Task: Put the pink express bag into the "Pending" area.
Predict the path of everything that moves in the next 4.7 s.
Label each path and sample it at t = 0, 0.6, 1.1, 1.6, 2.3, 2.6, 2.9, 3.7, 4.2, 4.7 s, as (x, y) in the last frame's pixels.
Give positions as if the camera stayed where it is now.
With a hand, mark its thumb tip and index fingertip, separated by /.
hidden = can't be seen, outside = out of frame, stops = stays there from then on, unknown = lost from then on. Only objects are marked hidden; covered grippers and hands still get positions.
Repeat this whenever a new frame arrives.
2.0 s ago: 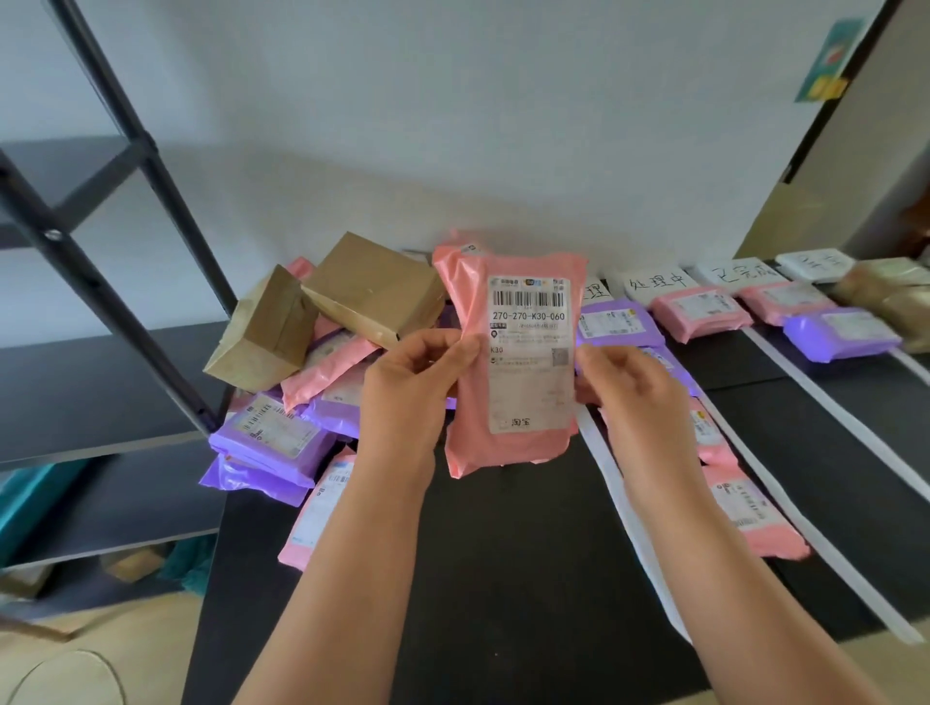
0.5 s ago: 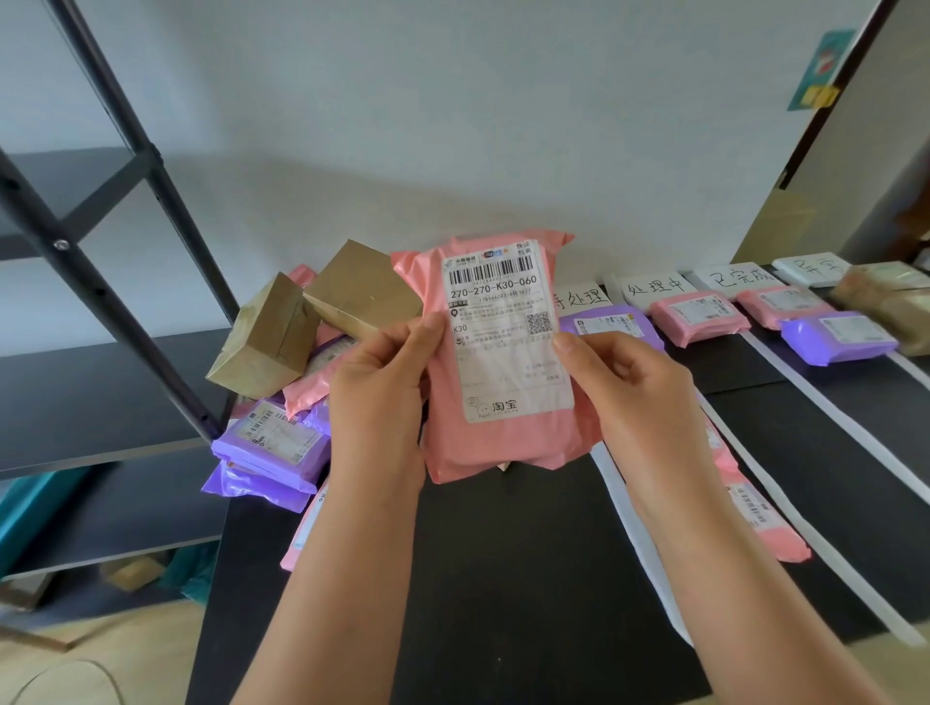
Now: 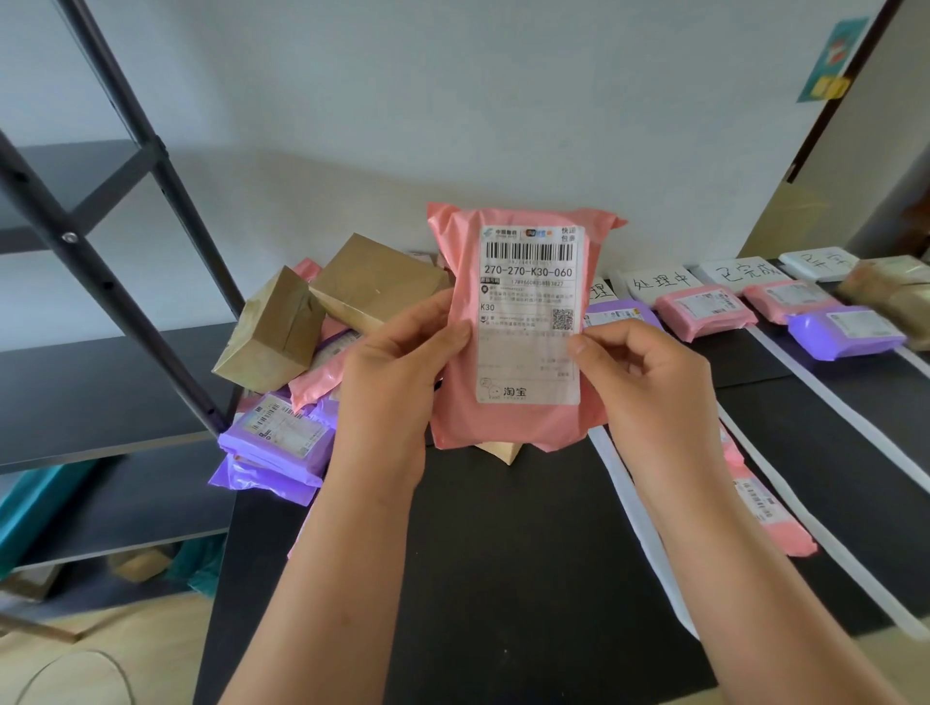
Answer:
pink express bag: (520, 327) (545, 336) (600, 402) (744, 479) (889, 570) (825, 599) (804, 602) (808, 536) (709, 427) (689, 419)
left hand: (463, 330)/(465, 293) (483, 350)/(491, 324) (531, 392)/(534, 367) (665, 498)/(639, 491) (809, 576)/(817, 591) (758, 589)/(754, 604) (734, 586)/(736, 618) (748, 532)/(754, 552) (656, 427)/(652, 428) (658, 434)/(641, 413)
right hand: (573, 340)/(568, 346) (612, 314)/(612, 315) (665, 384)/(662, 391) (827, 498)/(817, 488) outside (879, 620)/(879, 623) (849, 631)/(857, 630) (868, 550)/(860, 545) (753, 442)/(749, 444) (726, 438)/(729, 436)

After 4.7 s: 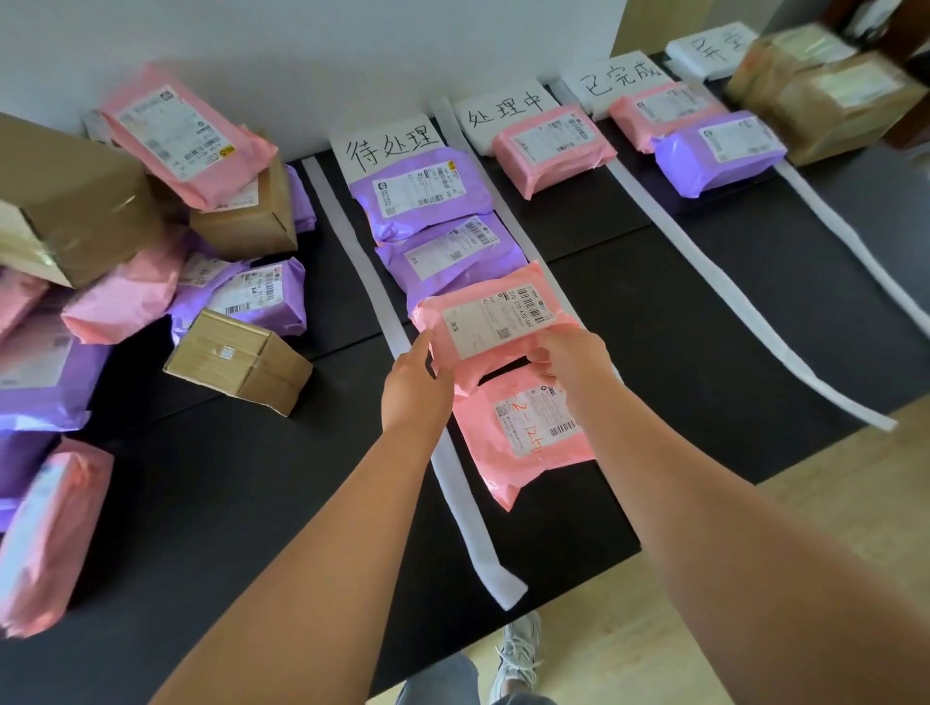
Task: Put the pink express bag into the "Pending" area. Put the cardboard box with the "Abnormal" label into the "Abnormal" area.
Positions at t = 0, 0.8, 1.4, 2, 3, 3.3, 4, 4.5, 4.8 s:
cardboard box with "Abnormal" label: (70, 201) (70, 201) (70, 201) (74, 199) (22, 152) (11, 173) (227, 424) (303, 483) (287, 495)
left hand: (446, 353)/(432, 325) (283, 442)/(267, 408) outside (8, 220)/outside outside outside (38, 583)/(66, 552) (210, 588)/(218, 585) (139, 574)/(160, 545)
right hand: (534, 341)/(534, 339) (449, 372)/(457, 384) (96, 349)/(120, 353) (66, 149)/(107, 144) outside outside (177, 484)/(183, 469) (261, 567)/(274, 507) (204, 586)/(259, 503)

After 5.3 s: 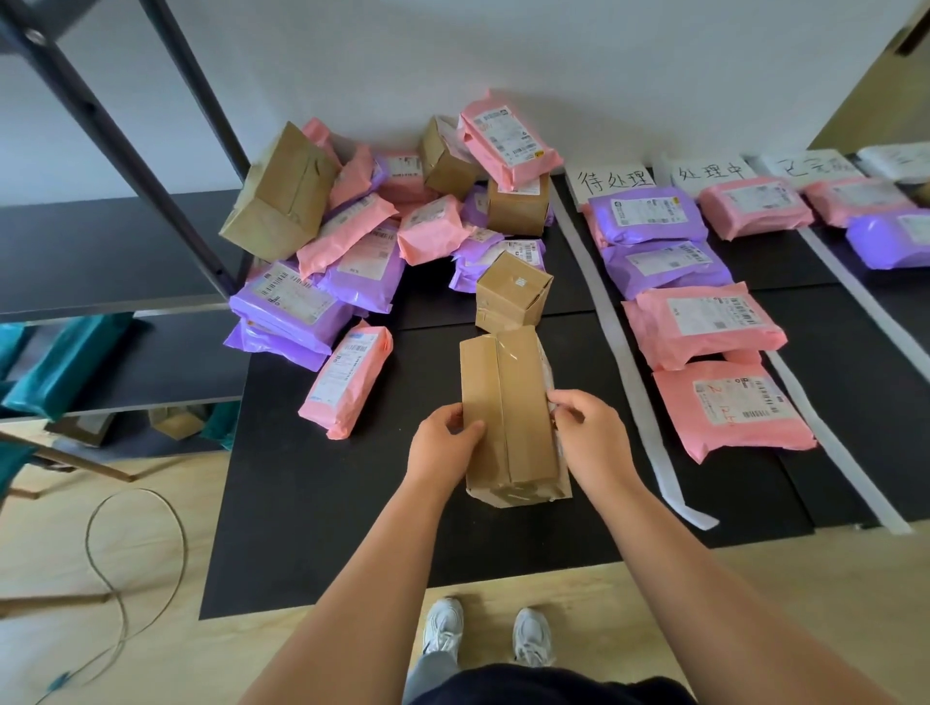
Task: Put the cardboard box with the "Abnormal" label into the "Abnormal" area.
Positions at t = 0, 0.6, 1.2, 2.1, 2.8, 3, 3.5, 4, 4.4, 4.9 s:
cardboard box with "Abnormal" label: (511, 416) (471, 434) (474, 435) (464, 448) (473, 427) (483, 426) (483, 431) (492, 415) (499, 348) (475, 286)
left hand: (477, 417)/(463, 398) (427, 429)/(429, 440) (422, 412)/(427, 371) (424, 423)/(410, 388) (426, 418)/(418, 401) (425, 411)/(421, 376) (439, 450)/(415, 427) (460, 423)/(436, 415) (447, 330)/(441, 326) (412, 285)/(402, 262)
right hand: (558, 405)/(549, 388) (503, 448)/(522, 430) (514, 440)/(525, 409) (454, 531)/(473, 447) (540, 439)/(546, 380) (518, 458)/(547, 447) (511, 436)/(539, 398) (527, 417)/(530, 409) (568, 325)/(555, 341) (569, 290)/(552, 268)

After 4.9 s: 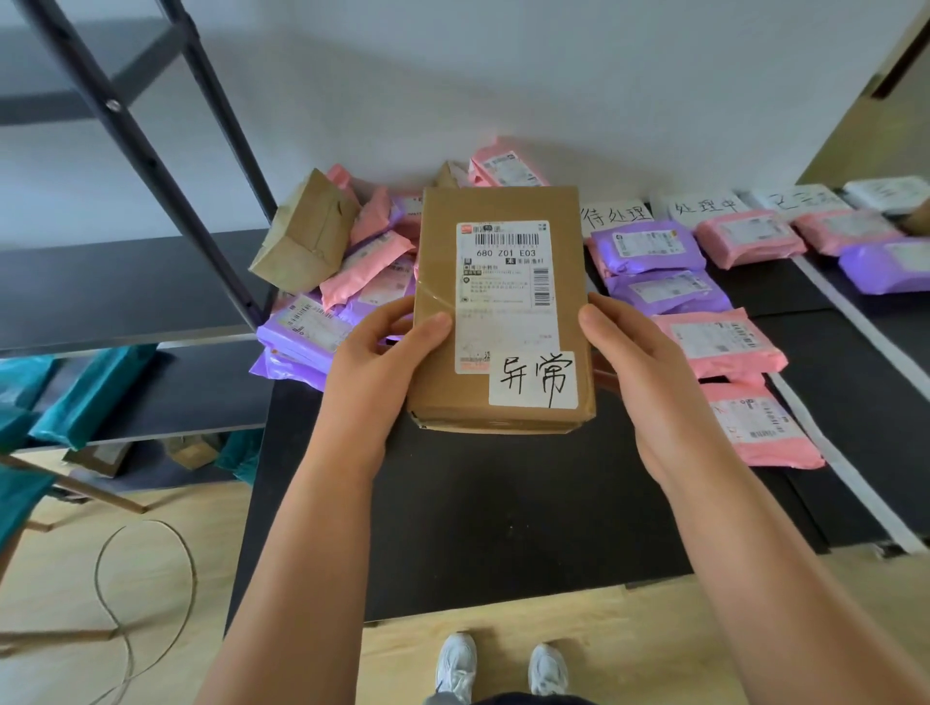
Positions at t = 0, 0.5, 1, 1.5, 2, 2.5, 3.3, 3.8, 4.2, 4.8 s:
cardboard box with "Abnormal" label: (501, 308) (527, 260) (566, 274) (826, 401) outside outside outside outside outside outside
left hand: (444, 309)/(432, 290) (445, 278)/(430, 232) (492, 272)/(490, 243) (770, 348)/(736, 343) outside outside outside outside outside outside
right hand: (582, 312)/(565, 294) (612, 315)/(607, 268) (643, 308)/(643, 262) (926, 431)/(924, 427) outside outside outside outside outside outside

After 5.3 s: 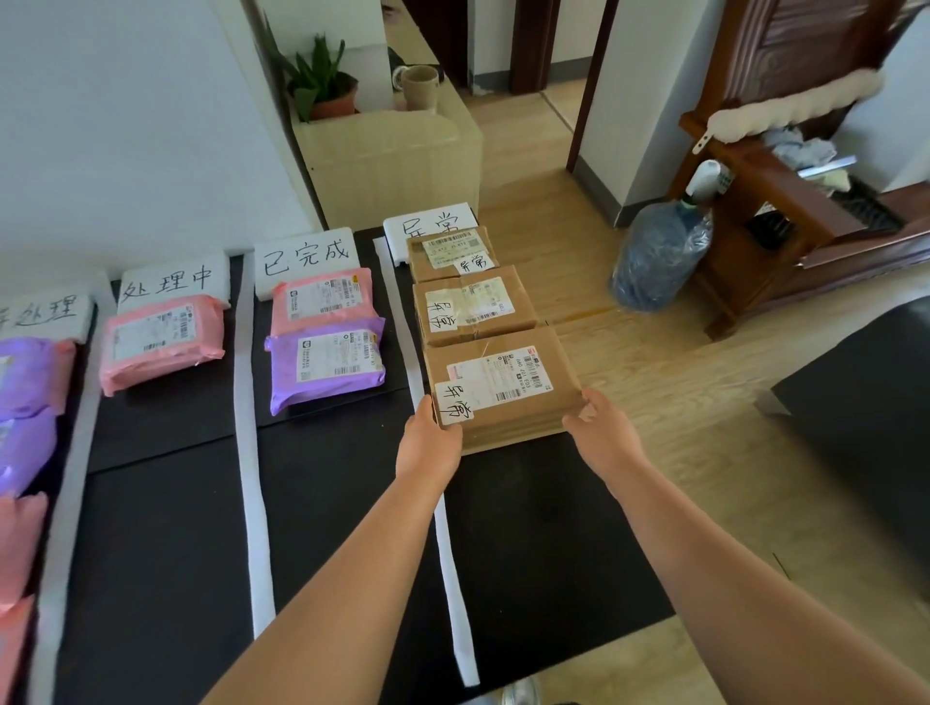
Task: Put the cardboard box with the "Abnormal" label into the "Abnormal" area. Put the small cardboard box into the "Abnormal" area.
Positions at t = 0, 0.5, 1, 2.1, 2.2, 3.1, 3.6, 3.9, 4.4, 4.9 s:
left hand: (452, 418)/(443, 392) (449, 476)/(411, 431) (203, 677)/(162, 637) outside outside outside outside outside outside outside
right hand: (571, 415)/(583, 384) (537, 449)/(544, 407) (320, 611)/(317, 543) outside outside outside outside outside outside outside

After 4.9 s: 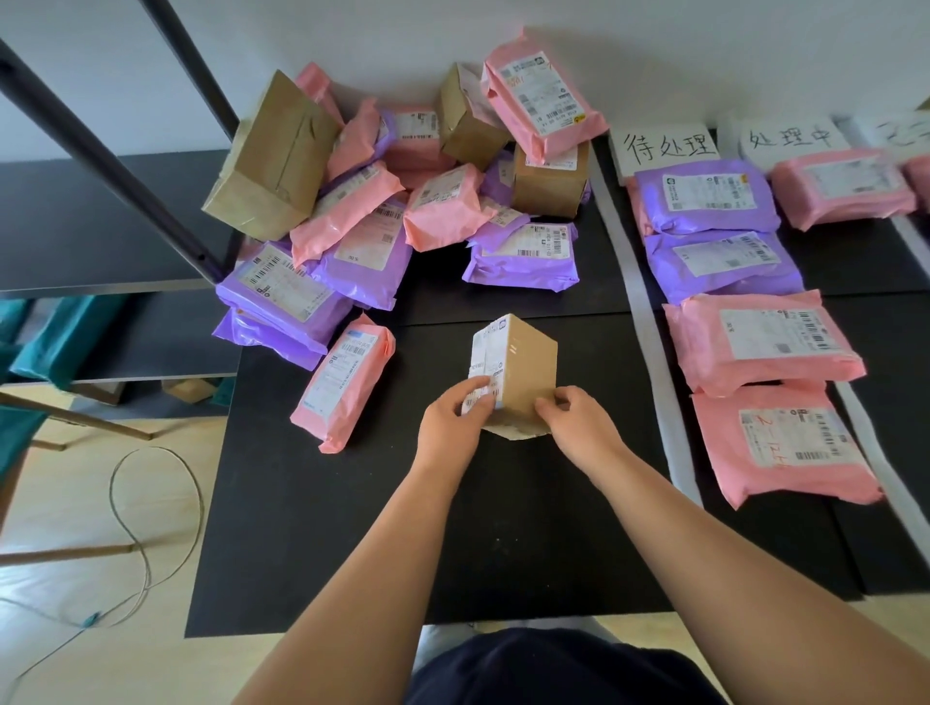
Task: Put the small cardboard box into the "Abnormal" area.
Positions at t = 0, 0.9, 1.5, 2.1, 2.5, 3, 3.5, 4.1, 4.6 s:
small cardboard box: (513, 375) (509, 416) (511, 406) (526, 324) (526, 253) (516, 241) (534, 257) (631, 368) outside
left hand: (487, 393)/(488, 375) (468, 400)/(469, 365) (497, 414)/(483, 391) (502, 340)/(488, 314) (508, 276)/(474, 246) (489, 274)/(470, 225) (505, 336)/(471, 243) (613, 389)/(598, 329) outside
right hand: (538, 395)/(550, 390) (530, 411)/(530, 353) (531, 410)/(542, 407) (540, 348)/(542, 328) (547, 277)/(559, 244) (545, 274)/(570, 209) (559, 316)/(599, 241) (696, 374)/(742, 322) outside

